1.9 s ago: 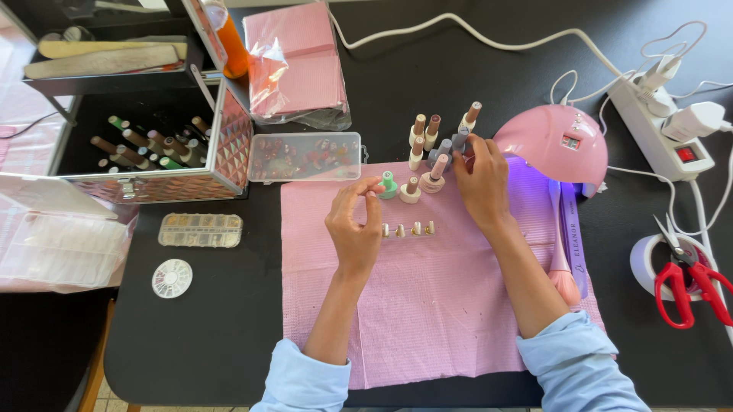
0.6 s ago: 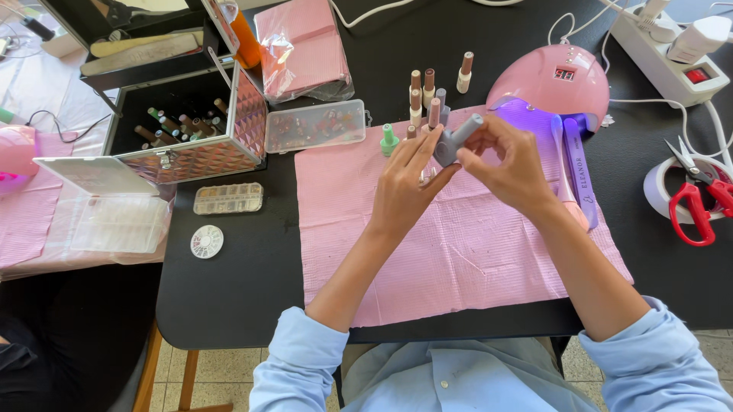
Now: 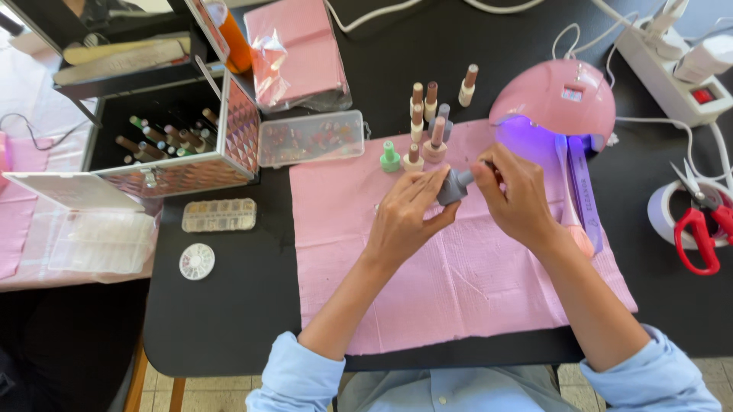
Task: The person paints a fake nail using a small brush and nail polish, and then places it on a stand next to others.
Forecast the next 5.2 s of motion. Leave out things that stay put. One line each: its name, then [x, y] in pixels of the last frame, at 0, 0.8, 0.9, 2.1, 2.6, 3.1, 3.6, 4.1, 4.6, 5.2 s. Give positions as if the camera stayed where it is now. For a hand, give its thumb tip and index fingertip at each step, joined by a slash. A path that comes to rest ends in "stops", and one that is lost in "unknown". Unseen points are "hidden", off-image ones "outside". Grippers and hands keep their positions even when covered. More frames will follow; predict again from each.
grey nail polish bottle: [451, 189] [449, 185] [446, 185] [464, 171] [464, 171] [467, 178] [440, 197] [436, 196] [449, 178] [467, 165]
grey polish cap with brush: [470, 176] [474, 170] [470, 171] [475, 161] [475, 161] [484, 161] [461, 188] [458, 183] [475, 165] [475, 153]
left hand: [457, 200]/[449, 168] [451, 196]/[445, 166] [451, 195]/[443, 165] [437, 269]/[433, 221] [443, 257]/[446, 234] [460, 211]/[450, 187] [449, 203]/[441, 183] [445, 200]/[435, 183] [449, 202]/[433, 172] [419, 214]/[405, 177]
right hand: [471, 166]/[479, 175] [474, 177]/[479, 154] [469, 182]/[481, 146] [453, 209]/[451, 197] [469, 175]/[480, 171] [461, 186]/[492, 137] [453, 189]/[457, 178] [453, 196]/[464, 160] [457, 184]/[477, 135] [475, 178]/[489, 152]

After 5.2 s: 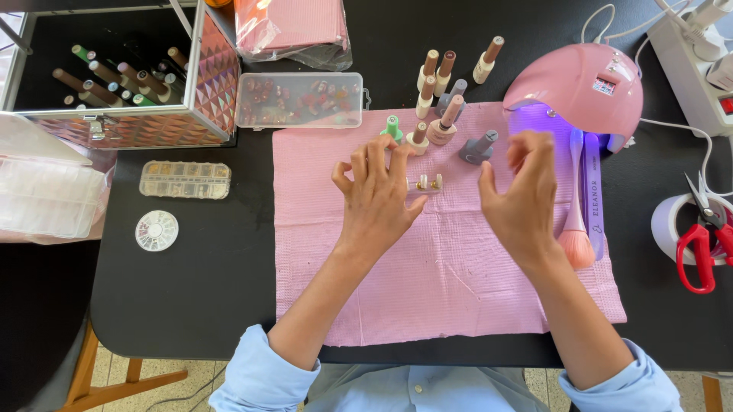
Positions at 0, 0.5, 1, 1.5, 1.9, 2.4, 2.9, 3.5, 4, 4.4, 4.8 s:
grey polish cap with brush: [488, 140] [488, 140] [488, 140] [488, 140] [488, 140] [488, 140] [488, 140] [492, 136] [502, 133] stops
fake nail on gold holder: [438, 182] [437, 182] [437, 182] [446, 178] [462, 177] [479, 171] [479, 151] [477, 161] [471, 168] [489, 182] [497, 188]
left hand: [416, 201]/[407, 159] [410, 198]/[403, 171] [402, 194]/[401, 164] [424, 199]/[417, 164] [455, 191]/[454, 171] [472, 177]/[477, 156] [472, 162]/[474, 145] [465, 166]/[472, 153] [466, 172]/[469, 158] [484, 183]/[486, 168] [492, 190]/[495, 173]
right hand: [484, 168]/[506, 141] [433, 194]/[440, 178] [437, 193]/[436, 182] [444, 183]/[443, 173] [453, 183]/[459, 166] [467, 181]/[474, 169] [507, 149]/[522, 127] [479, 148]/[488, 133] [496, 140]/[507, 122] stops

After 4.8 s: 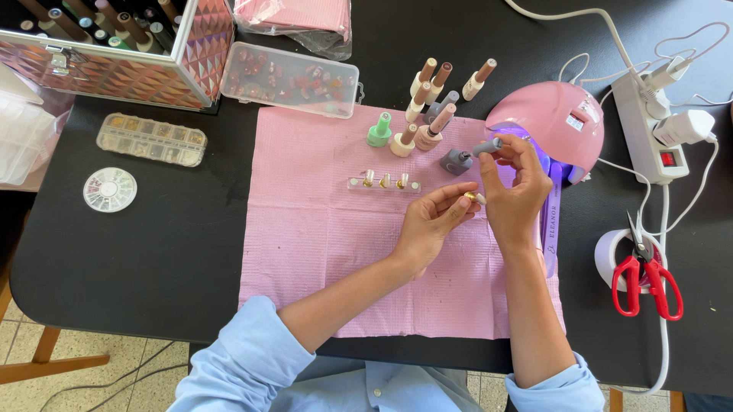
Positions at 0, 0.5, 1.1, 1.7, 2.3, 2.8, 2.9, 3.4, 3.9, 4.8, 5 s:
grey polish cap with brush: [488, 147] [490, 148] [483, 149] [483, 150] [528, 139] [498, 142] [491, 145] [486, 151] [480, 156] stops
fake nail on gold holder: [475, 197] [451, 161] [414, 168] [416, 165] [403, 158] [407, 158] [413, 159] [416, 160] [417, 164] stops
left hand: [470, 198]/[474, 183] [449, 171]/[448, 148] [427, 181]/[412, 167] [423, 180]/[413, 164] [412, 169]/[403, 155] [408, 167]/[402, 158] [412, 167]/[406, 158] [414, 169]/[412, 155] [412, 172]/[416, 162] stops
right hand: [483, 154]/[495, 137] [484, 154]/[498, 140] [479, 154]/[492, 141] [480, 155]/[494, 143] [527, 136]/[538, 137] [499, 147]/[514, 131] [494, 152]/[514, 134] [486, 158]/[511, 145] [484, 162]/[501, 149] stops

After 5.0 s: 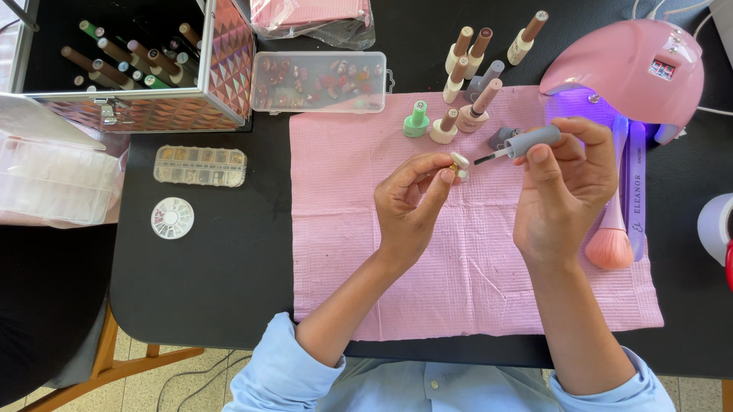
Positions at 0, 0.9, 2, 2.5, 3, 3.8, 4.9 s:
grey polish cap with brush: [530, 141] [522, 139] [538, 122] [552, 118] [559, 118] [522, 139] [526, 137]
right hand: [536, 147]/[556, 130] [531, 143]/[543, 123] [532, 125]/[543, 112] [549, 119]/[562, 110] [559, 118]/[572, 108] [532, 142]/[550, 125] [531, 141]/[555, 128]

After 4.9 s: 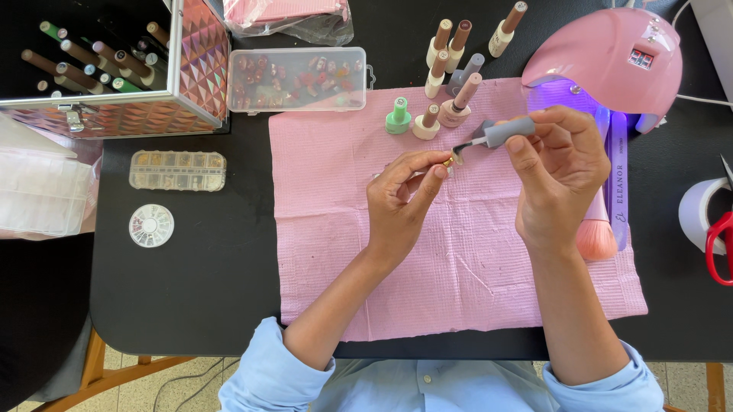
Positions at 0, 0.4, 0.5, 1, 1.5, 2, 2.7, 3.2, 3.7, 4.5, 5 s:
grey polish cap with brush: [507, 132] [510, 133] [514, 132] [514, 135] [505, 133] [504, 140] [542, 112] [517, 117] [530, 117] [511, 140] [517, 140]
right hand: [512, 136]/[536, 122] [513, 137]/[539, 123] [518, 138]/[542, 122] [518, 138]/[539, 120] [513, 134]/[530, 120] [512, 141]/[525, 122] [545, 114]/[561, 99] [517, 121]/[522, 107] [529, 118]/[543, 104] [516, 143]/[536, 122] [524, 140]/[544, 120]

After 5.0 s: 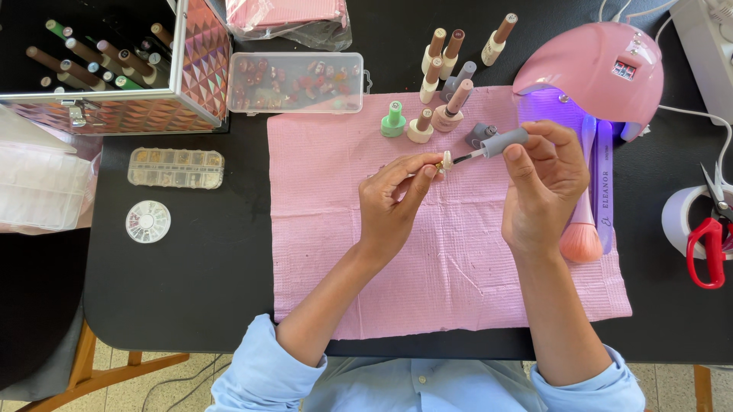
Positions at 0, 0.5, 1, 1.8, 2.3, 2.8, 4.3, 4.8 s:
grey polish cap with brush: [503, 142] [501, 141] [510, 140] [511, 141] [516, 141] [510, 149] [519, 143] [511, 152]
fake nail on gold holder: [446, 161] [447, 160] [448, 165] [454, 170] [458, 171] [459, 170] [459, 172] [454, 177]
left hand: [432, 166]/[440, 157] [434, 168]/[443, 157] [436, 169]/[447, 158] [441, 175]/[452, 166] [443, 177]/[452, 167] [445, 178]/[454, 168] [443, 184]/[450, 168] [441, 183]/[450, 169]
right hand: [509, 143]/[528, 124] [510, 144]/[530, 125] [518, 143]/[535, 124] [518, 143]/[540, 124] [522, 146]/[542, 127] [519, 152]/[540, 133] [524, 151]/[545, 135] [519, 156]/[534, 139]

